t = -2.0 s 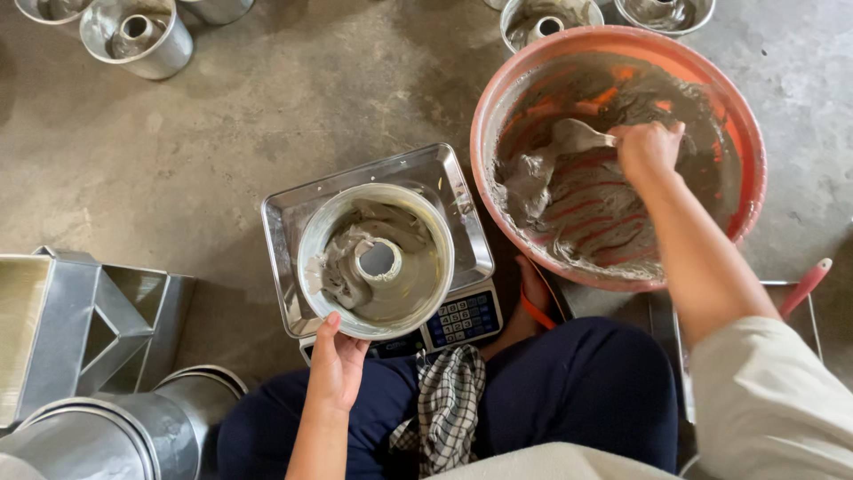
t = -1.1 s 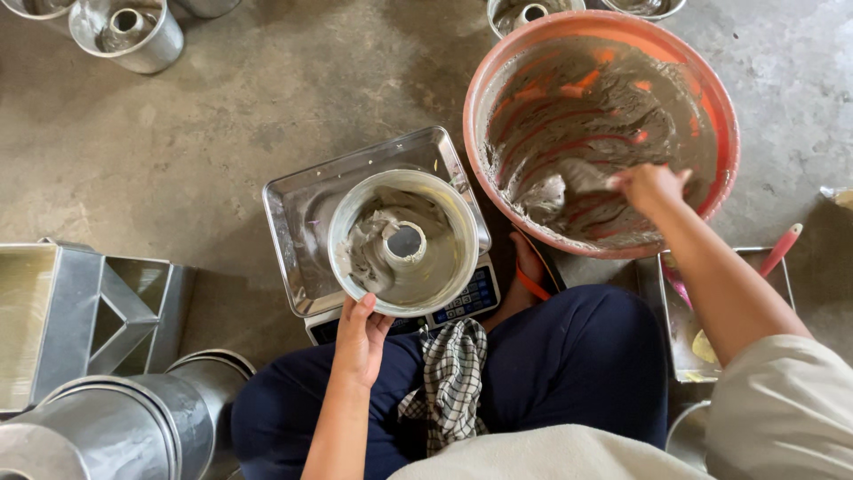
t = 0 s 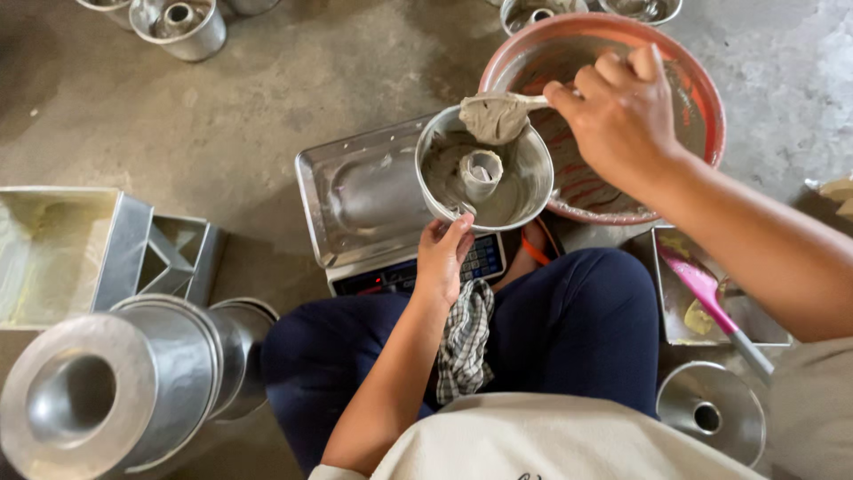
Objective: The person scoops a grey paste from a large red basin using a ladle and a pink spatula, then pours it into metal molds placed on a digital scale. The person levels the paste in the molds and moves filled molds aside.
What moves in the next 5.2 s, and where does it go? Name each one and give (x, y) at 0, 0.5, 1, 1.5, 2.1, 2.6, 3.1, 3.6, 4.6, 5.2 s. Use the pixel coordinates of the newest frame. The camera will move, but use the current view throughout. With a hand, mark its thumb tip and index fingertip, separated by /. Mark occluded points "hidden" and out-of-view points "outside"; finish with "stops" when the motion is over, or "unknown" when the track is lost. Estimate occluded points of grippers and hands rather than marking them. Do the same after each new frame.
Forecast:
metal tube mold with grey paste: (482, 168) (417, 182) (401, 185) stops
white plastic ladle spoon: (513, 111) (450, 136) (606, 177) (639, 181) (547, 142) (417, 207) (516, 115) (608, 176) (373, 193) (380, 142)
left hand: (465, 220)/(458, 213) (406, 232)/(400, 230) (369, 261)/(356, 248) (291, 265)/(283, 244) (291, 278)/(285, 258) (294, 283)/(289, 264) (295, 283)/(290, 264) (300, 271)/(295, 251) (378, 222)/(365, 204) (367, 223)/(361, 215)
right hand: (572, 100)/(555, 93) (486, 139)/(483, 130) (638, 176)/(641, 176) (665, 176)/(664, 183) (568, 161)/(562, 158) (443, 218)/(446, 208) (544, 147)/(529, 146) (628, 172)/(637, 178) (385, 182)/(389, 172) (381, 117)/(386, 123)

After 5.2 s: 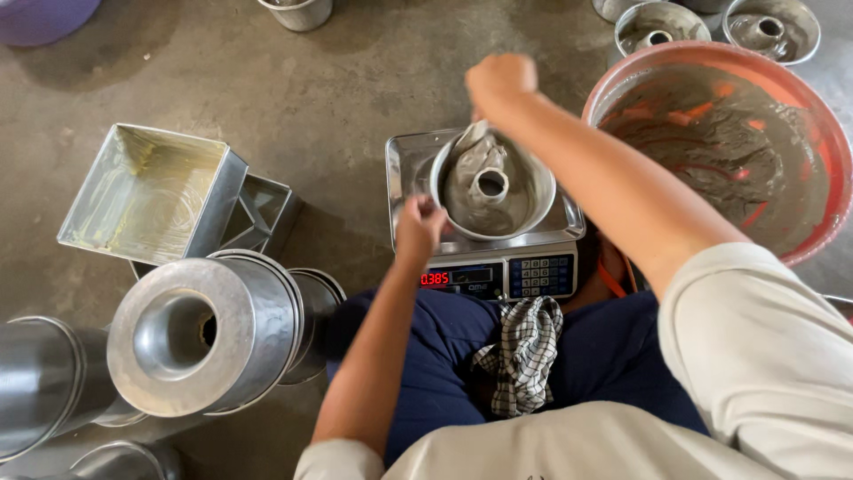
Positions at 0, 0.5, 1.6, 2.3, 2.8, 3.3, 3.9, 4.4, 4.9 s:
metal tube mold with grey paste: (492, 184) (484, 188) (464, 181) (471, 174) (468, 173) (472, 176) (502, 178) (468, 169) (468, 176)
white plastic ladle spoon: (476, 133) (449, 156) (482, 145) (500, 217) (530, 205) (571, 227) (541, 237) (493, 196) (502, 185)
left hand: (444, 211)/(438, 202) (429, 190)/(420, 183) (406, 190)/(399, 184) (432, 202)/(428, 207) (433, 203)/(424, 202) (436, 200)/(429, 200) (487, 217)/(472, 214) (432, 201)/(425, 204) (423, 206)/(419, 204)
right hand: (483, 108)/(486, 114) (453, 144)/(461, 131) (495, 136)/(497, 137) (525, 226)/(520, 212) (571, 218)/(562, 220) (613, 243)/(604, 256) (570, 242)/(569, 264) (528, 215)/(531, 211) (544, 218)/(544, 210)

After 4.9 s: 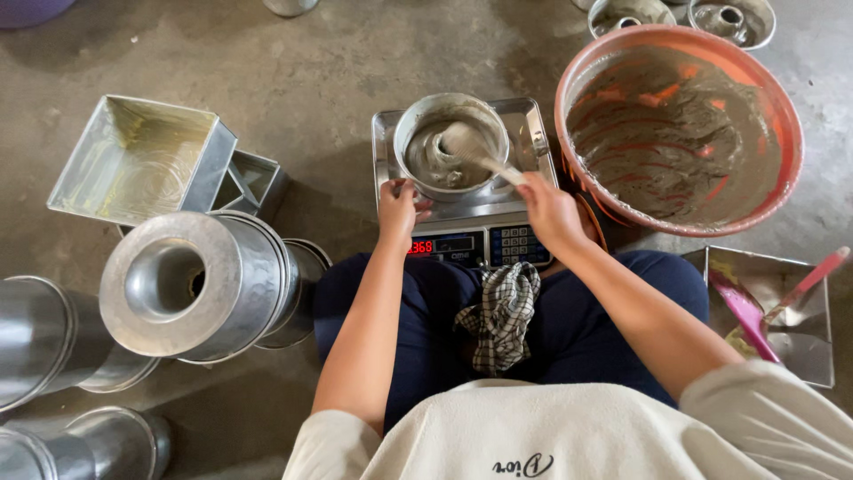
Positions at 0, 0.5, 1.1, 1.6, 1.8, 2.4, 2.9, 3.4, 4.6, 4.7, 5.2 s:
metal tube mold with grey paste: (450, 147) (450, 142) (450, 142) (449, 141) (403, 109) outside outside hidden hidden hidden hidden
white plastic ladle spoon: (482, 155) (603, 103) (622, 111) (627, 71) (607, 61) (610, 62) (595, 82) (556, 150) (558, 174) (572, 170) (620, 157)
empty metal tube mold: (187, 284) (187, 284) (187, 284) (187, 284) (187, 284) (187, 284) (187, 284) (187, 284) (187, 284) (187, 284) (164, 254)
checkered cloth: (503, 317) (503, 317) (503, 317) (503, 317) (503, 317) (503, 317) (503, 317) (501, 309) (482, 323) stops
left hand: (409, 179)/(405, 179) (383, 197)/(383, 191) (398, 197)/(391, 191) (416, 176)/(412, 178) (375, 158)/(371, 156) (402, 31)/(369, 13) (515, 189)/(502, 147) (493, 292)/(495, 286) (443, 324)/(423, 294) (330, 292)/(267, 266) (259, 281)/(162, 231)
right hand: (522, 185)/(522, 178) (605, 157)/(590, 158) (618, 156)/(603, 155) (640, 110)/(606, 119) (615, 100)/(587, 104) (607, 101)/(587, 104) (604, 122)/(576, 127) (569, 184)/(540, 190) (533, 219)/(539, 224) (546, 219)/(552, 222) (593, 207)/(597, 213)

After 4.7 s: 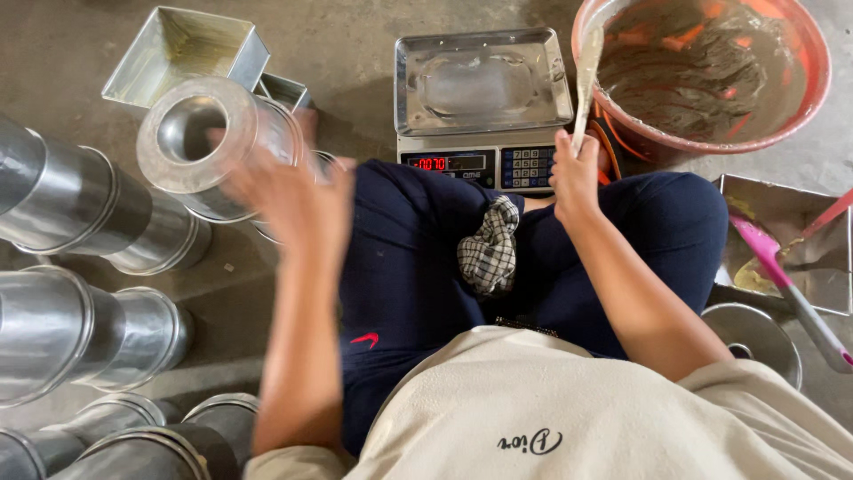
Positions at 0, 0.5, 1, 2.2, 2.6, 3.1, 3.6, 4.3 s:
white plastic ladle spoon: (586, 83) (634, 69) (644, 60) (544, 135) (569, 129) (595, 120) (773, 212) (725, 217)
empty metal tube mold: (213, 144) (205, 116) (489, 69) (501, 60) stops
pink spatula with grey handle: (784, 284) (784, 284) (784, 284) (760, 232) (779, 258) (838, 337) (793, 364) (786, 343)
left hand: (350, 160)/(295, 115) (286, 152)/(205, 79) (439, 76)/(456, 74) (532, 171)/(546, 178) (553, 158)/(564, 168) (585, 158)/(586, 169) (754, 245)/(744, 253) (698, 253)/(696, 248)
right hand: (560, 135)/(566, 141) (607, 123)/(611, 131) (643, 116)/(633, 122) (754, 228)/(780, 220) (801, 304)/(821, 278) outside/(839, 358) (821, 357)/(797, 380) (810, 327)/(806, 309)

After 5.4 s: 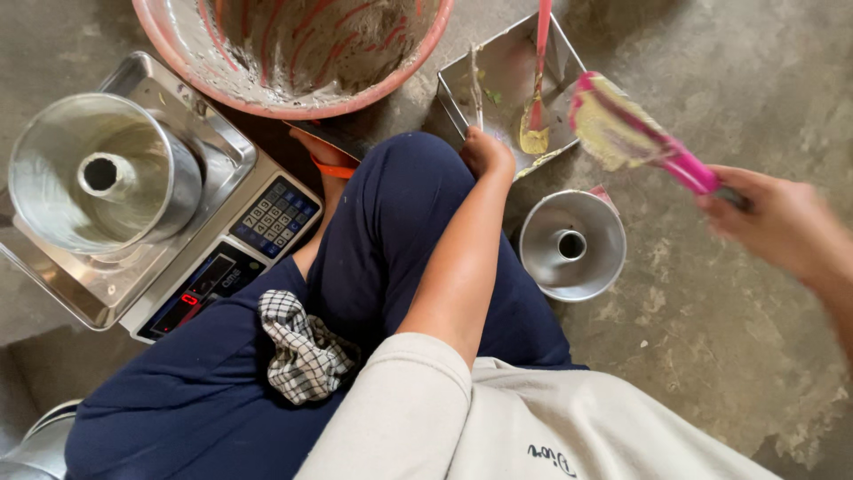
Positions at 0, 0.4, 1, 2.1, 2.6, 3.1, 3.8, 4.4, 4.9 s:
white plastic ladle spoon: (476, 91) (469, 85) (471, 78) (396, 16) (224, 0) outside outside outside outside
pink spatula with grey handle: (673, 157) (589, 164) (663, 221) (620, 118) (359, 110) (356, 87) (343, 52) (389, 8) (359, 74)
left hand: (476, 138)/(481, 137) (490, 138)/(480, 134) (474, 134)/(477, 132) (399, 77)/(423, 91) (219, 72)/(239, 74) (213, 55)/(238, 58) (234, 51)/(254, 59) (218, 51)/(256, 60) (231, 59)/(246, 64)
right hand: (705, 205)/(704, 167) (605, 188)/(592, 160) (675, 245)/(672, 223) (616, 159)/(620, 124) (402, 138)/(374, 98) (400, 112)/(378, 75) (377, 87)/(362, 53) (395, 13)/(400, 13) (384, 91)/(364, 55)

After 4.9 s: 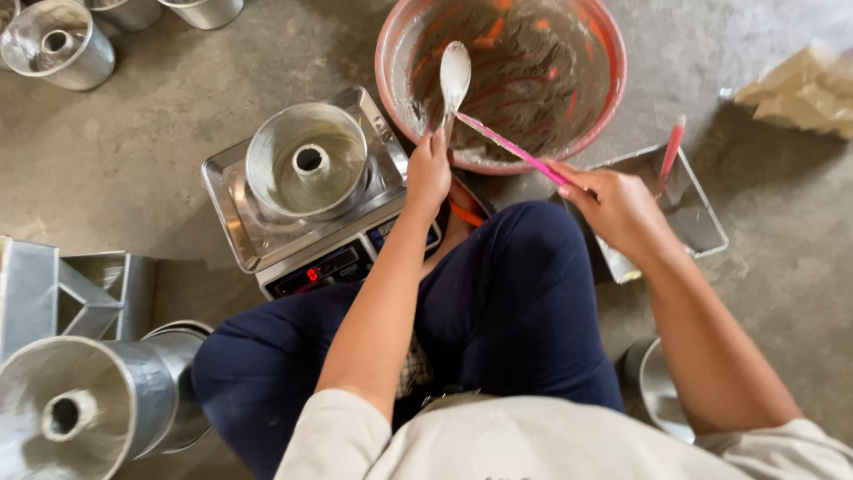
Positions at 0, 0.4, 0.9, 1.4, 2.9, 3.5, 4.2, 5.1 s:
white plastic ladle spoon: (452, 91) (458, 89) (468, 102) (474, 105) (476, 96) (444, 85) (463, 109) (459, 111)
pink spatula with grey handle: (546, 171) (553, 166) (559, 173) (571, 168) (544, 127) (545, 159) (558, 159) (541, 181)
left hand: (438, 130)/(440, 135) (443, 131)/(450, 135) (450, 141)/(452, 146) (444, 144)/(445, 145) (453, 141)/(456, 145) (440, 137)/(448, 134) (438, 156)/(443, 162) (431, 158)/(434, 155)
right hand: (563, 188)/(555, 159) (570, 191)/(564, 160) (566, 192)/(558, 163) (583, 187)/(569, 159) (555, 167)/(557, 133) (562, 194)/(559, 160) (573, 186)/(571, 157) (553, 205)/(546, 176)

